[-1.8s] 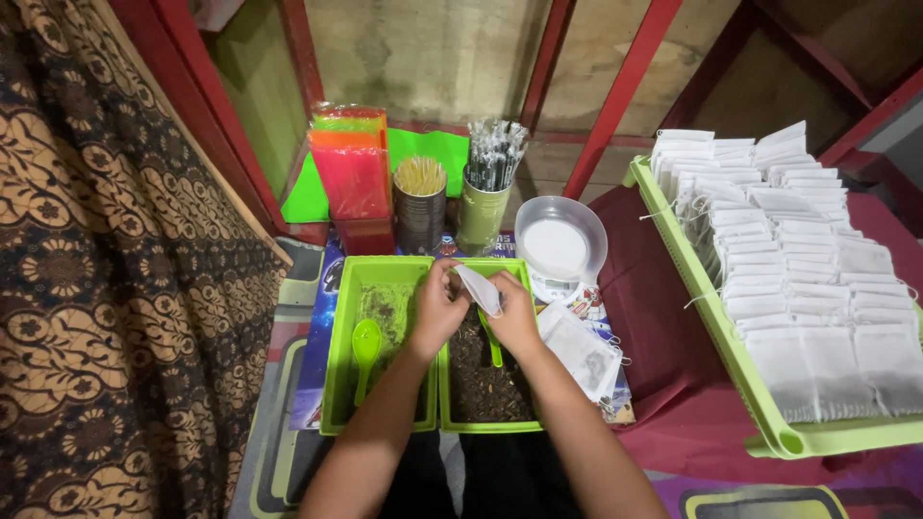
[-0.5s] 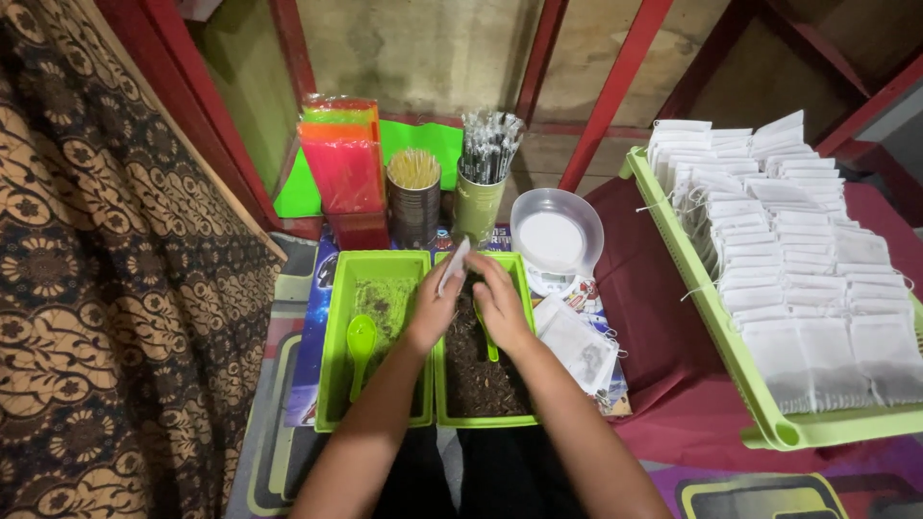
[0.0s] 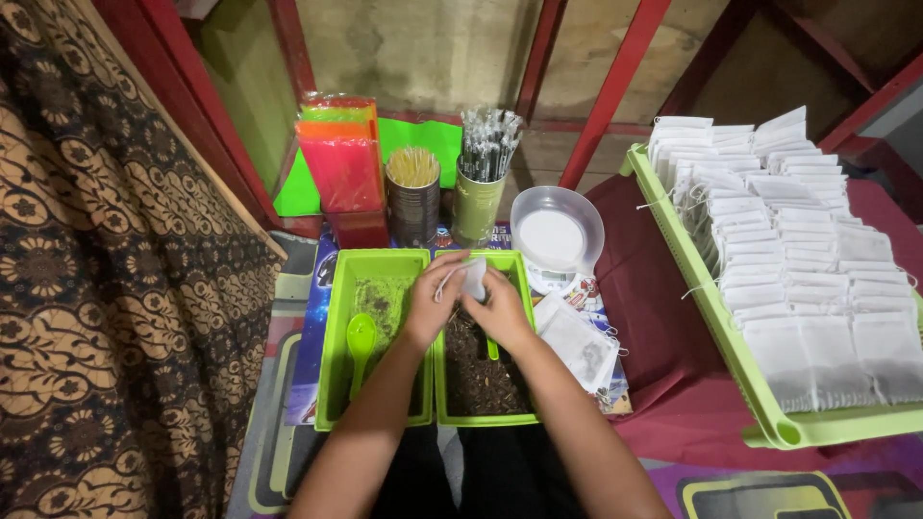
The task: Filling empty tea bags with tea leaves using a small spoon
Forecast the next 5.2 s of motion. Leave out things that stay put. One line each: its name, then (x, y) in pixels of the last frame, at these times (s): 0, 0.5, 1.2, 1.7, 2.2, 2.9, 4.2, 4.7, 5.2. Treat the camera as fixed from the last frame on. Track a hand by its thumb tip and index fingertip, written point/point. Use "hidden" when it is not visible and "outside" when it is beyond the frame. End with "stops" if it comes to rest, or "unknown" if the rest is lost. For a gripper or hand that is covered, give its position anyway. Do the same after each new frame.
white drawstring tea bag: (467, 280) (454, 278) (481, 256) (475, 259) (473, 255) (494, 243) (470, 261) (472, 261) (470, 270)
left hand: (464, 270)/(474, 268) (446, 263)/(450, 277) (463, 271)/(468, 285) (461, 277)/(467, 283) (461, 271)/(468, 275) (464, 271)/(455, 265) (470, 274)/(465, 273) (473, 281)/(463, 271) (473, 282)/(464, 275)
right hand: (457, 296)/(462, 282) (450, 314)/(456, 315) (471, 281)/(482, 303) (465, 285)/(482, 304) (477, 277)/(490, 309) (493, 264)/(496, 273) (486, 271)/(492, 273) (478, 280)/(490, 280) (477, 284)/(477, 279)

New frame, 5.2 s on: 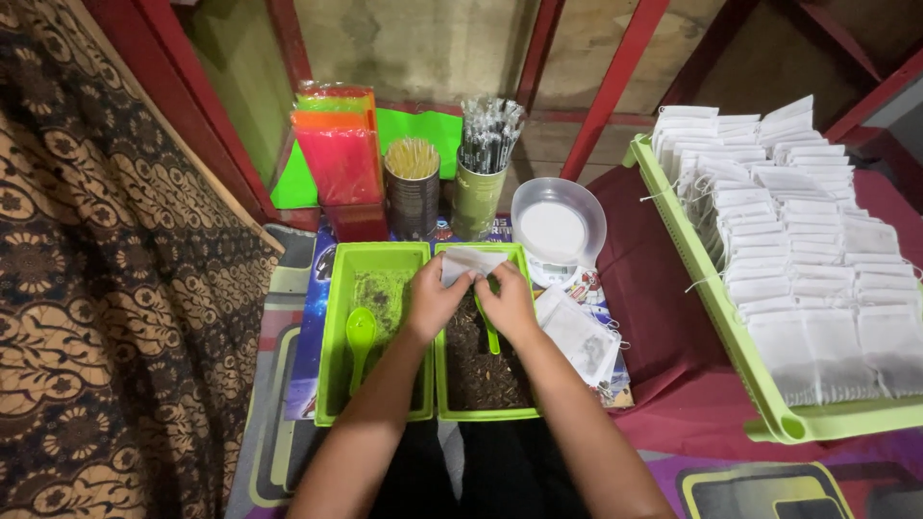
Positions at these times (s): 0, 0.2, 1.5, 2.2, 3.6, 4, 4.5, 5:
right hand: (477, 278)/(477, 273) (476, 279)/(477, 277) (475, 275)/(483, 284) (472, 273)/(476, 266) (480, 285)/(477, 279) (480, 284)/(481, 275) (482, 270)/(481, 267) (457, 291)/(460, 261)

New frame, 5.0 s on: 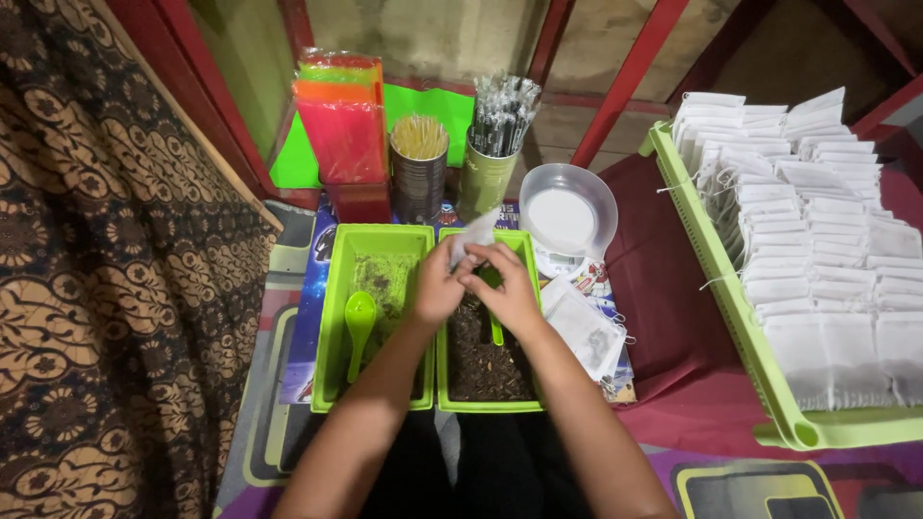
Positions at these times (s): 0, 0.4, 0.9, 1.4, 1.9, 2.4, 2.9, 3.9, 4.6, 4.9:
white drawstring tea bag: (473, 238) (460, 240) (471, 241) (481, 244) (476, 253) (492, 228) (478, 230) (475, 247) stops
left hand: (471, 261)/(472, 245) (464, 255)/(461, 244) (474, 260)/(463, 251) (472, 266)/(459, 239) (474, 266)/(466, 247) (468, 255)/(453, 244) (462, 250)/(461, 248) (464, 254)/(467, 246) stops
right hand: (462, 280)/(467, 248) (479, 259)/(487, 234) (486, 256)/(491, 254) (482, 260)/(487, 250) (485, 263)/(486, 250) (506, 247)/(506, 258) (477, 273)/(461, 258) (480, 258)/(496, 277) (506, 250)/(507, 271) (502, 251)/(507, 271)

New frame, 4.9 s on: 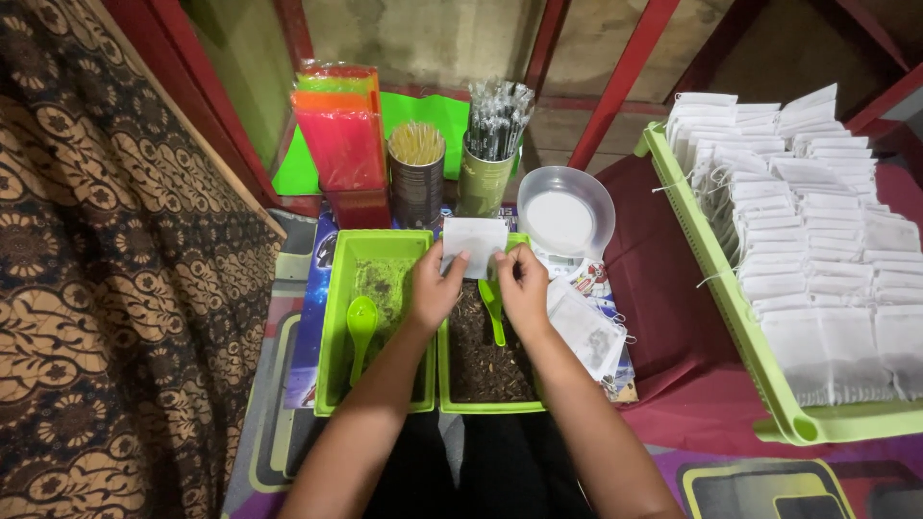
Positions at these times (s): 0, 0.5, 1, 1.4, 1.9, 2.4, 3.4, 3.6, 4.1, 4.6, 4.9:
white drawstring tea bag: (473, 247) (475, 246) (494, 242) (482, 247) (474, 253) (471, 255) (485, 250) (482, 246) (482, 249) (479, 250) (476, 258)
left hand: (465, 256)/(466, 245) (465, 256)/(468, 250) (467, 252)/(449, 237) (494, 289)/(483, 232) (464, 253)/(477, 249) (460, 251)/(476, 245) (465, 266)/(461, 244) (466, 267)/(462, 245) (467, 271)/(471, 251) (471, 264)/(470, 258) (471, 264)/(468, 265)
right hand: (501, 251)/(506, 271) (503, 250)/(507, 259) (516, 245)/(516, 262) (480, 258)/(480, 261) (506, 248)/(503, 269) (467, 265)/(469, 249) (483, 268)/(501, 234) (480, 270)/(502, 230) (483, 269)/(496, 234) (477, 271)/(491, 234) (479, 266)/(479, 265)

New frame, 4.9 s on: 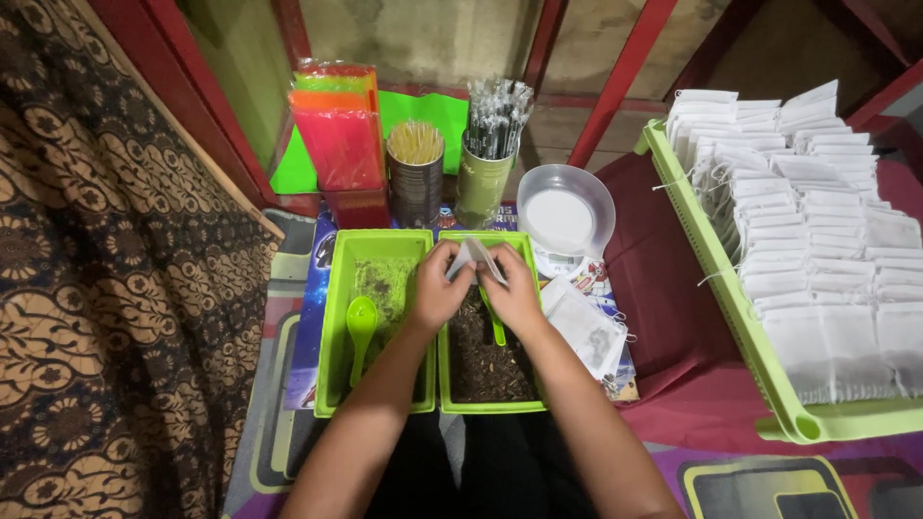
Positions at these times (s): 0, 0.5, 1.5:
white drawstring tea bag: (475, 258) (484, 254) (491, 241)
right hand: (478, 266)/(478, 265) (485, 258)/(481, 267) (498, 251)/(494, 275)

